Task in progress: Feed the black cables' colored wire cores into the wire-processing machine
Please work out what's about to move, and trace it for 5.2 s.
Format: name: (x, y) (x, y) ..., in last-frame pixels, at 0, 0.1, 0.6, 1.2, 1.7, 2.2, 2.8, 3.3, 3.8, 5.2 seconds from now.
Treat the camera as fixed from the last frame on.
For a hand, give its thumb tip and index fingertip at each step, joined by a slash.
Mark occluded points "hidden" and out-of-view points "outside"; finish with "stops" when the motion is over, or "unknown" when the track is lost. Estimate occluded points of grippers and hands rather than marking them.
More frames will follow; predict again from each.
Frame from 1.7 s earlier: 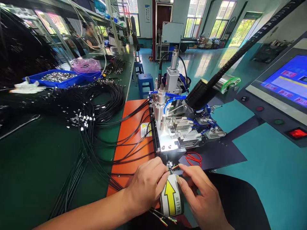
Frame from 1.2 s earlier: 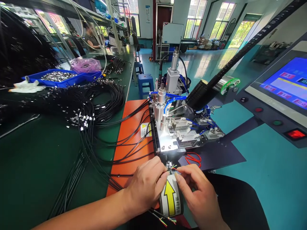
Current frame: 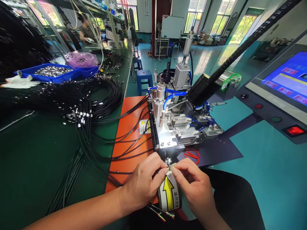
left hand: (166, 168)/(167, 175) (167, 169)/(167, 175) (166, 171)/(168, 179) (165, 172)/(168, 181) (167, 171)/(169, 178) (167, 174)/(167, 182) (167, 171)/(170, 176) (168, 172)/(169, 178) (167, 172)/(169, 177) (168, 174)/(171, 178)
right hand: (173, 170)/(171, 175) (173, 169)/(171, 174) (174, 170)/(174, 175) (173, 172)/(176, 179) (173, 168)/(174, 175) (171, 169)/(170, 175) (171, 168)/(171, 173) (179, 168)/(177, 164) (179, 172)/(176, 167) (180, 176)/(177, 172)

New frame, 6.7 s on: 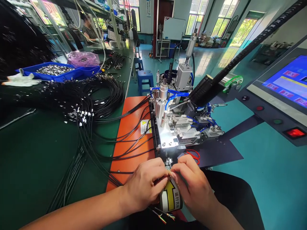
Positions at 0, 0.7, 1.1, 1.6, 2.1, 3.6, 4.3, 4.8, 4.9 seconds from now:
black cable with colored wire cores: (169, 172) (171, 166) (171, 168) (170, 169) (168, 166) (170, 163) stops
left hand: (166, 176)/(168, 184) (167, 171)/(167, 176) (168, 172)/(169, 178) (167, 172)/(168, 178) (167, 171)/(167, 177) (163, 167)/(170, 168) stops
right hand: (175, 172)/(171, 176) (181, 172)/(176, 164) (174, 170)/(171, 169) (174, 170)/(170, 173) (171, 168)/(166, 169) (175, 158)/(173, 166) stops

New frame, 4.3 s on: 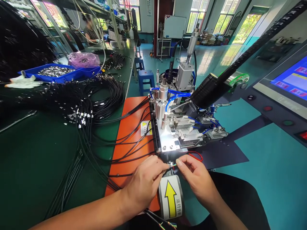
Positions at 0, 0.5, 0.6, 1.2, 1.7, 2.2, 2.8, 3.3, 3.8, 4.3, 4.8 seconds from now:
left hand: (163, 171)/(172, 171) (163, 170)/(172, 169) (163, 170)/(171, 170) (164, 170)/(172, 170) (165, 171)/(172, 171) (164, 170)/(172, 169) (164, 171)/(171, 171) (165, 171)/(171, 170) (164, 171)/(173, 172) (168, 174)/(172, 176) (171, 180)/(175, 182)
right hand: (177, 161)/(177, 168) (176, 160)/(175, 168) (176, 160)/(175, 168) (176, 160)/(174, 168) (175, 160)/(175, 168) (177, 160)/(175, 168) (176, 160)/(174, 167) (179, 162)/(175, 164) (175, 167)/(175, 172) (174, 165)/(175, 171) (175, 171)/(175, 178)

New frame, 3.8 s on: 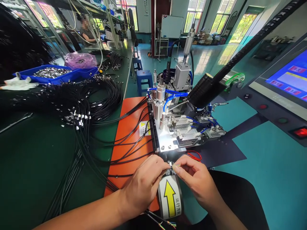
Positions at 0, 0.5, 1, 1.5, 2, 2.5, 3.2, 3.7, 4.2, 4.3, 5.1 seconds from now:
left hand: (163, 171)/(172, 172) (167, 174)/(171, 175) (170, 179)/(173, 182) (168, 176)/(173, 179) (164, 172)/(172, 170) (162, 170)/(171, 169) (163, 171)/(171, 168) stops
right hand: (174, 167)/(174, 171) (173, 165)/(174, 171) (174, 170)/(174, 178) (180, 162)/(180, 170) (176, 161)/(177, 171) (175, 159)/(174, 168) (174, 160)/(174, 168) (174, 160)/(173, 167) (175, 160)/(173, 167) (176, 162)/(172, 167) (171, 166)/(171, 173)

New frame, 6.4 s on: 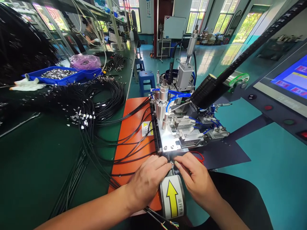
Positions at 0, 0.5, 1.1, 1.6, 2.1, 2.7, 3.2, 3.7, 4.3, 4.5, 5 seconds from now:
black cable with colored wire cores: (172, 164) (173, 163) (174, 163) (173, 164) (170, 165) (137, 161) stops
black cable with colored wire cores: (171, 222) (171, 221) (171, 221) (171, 221) (171, 221) (171, 221) (174, 197) (177, 176) (177, 168) (177, 168) (177, 173)
black cable with colored wire cores: (162, 224) (163, 223) (163, 223) (163, 223) (162, 223) (163, 223) (167, 210) (171, 197) stops
left hand: (169, 171)/(174, 169) (169, 170)/(174, 169) (168, 170)/(174, 169) (165, 170)/(171, 169) (160, 170)/(166, 171) (156, 177)/(162, 171) (167, 203)/(166, 203) (170, 178)/(175, 185) (171, 173)/(170, 180) (171, 173)/(169, 181) (173, 177)/(170, 182)
right hand: (179, 163)/(172, 161) (180, 163)/(176, 168) (178, 158)/(177, 166) (177, 159)/(177, 168) (176, 158)/(177, 168) (185, 175)/(186, 184) unknown

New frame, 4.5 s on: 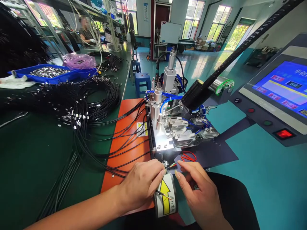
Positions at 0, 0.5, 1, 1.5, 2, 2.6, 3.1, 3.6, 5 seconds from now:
black cable with colored wire cores: (170, 167) (169, 172) (167, 178) (169, 167) (168, 168) (168, 172) (167, 171) (167, 172) (166, 163)
left hand: (164, 171)/(161, 180) (165, 176)/(163, 181) (165, 182)/(168, 186) (163, 172)/(163, 179) (163, 172)/(164, 179) (164, 175)/(165, 181) (164, 174)/(165, 181) (164, 175)/(165, 182) (156, 168)/(165, 168)
right hand: (181, 175)/(177, 164) (177, 172)/(171, 175) (172, 172)/(174, 180) (178, 176)/(173, 168) (173, 172)/(170, 178) (171, 172)/(171, 172) (169, 170)/(169, 176) (170, 172)/(170, 176) (170, 159)/(169, 167)

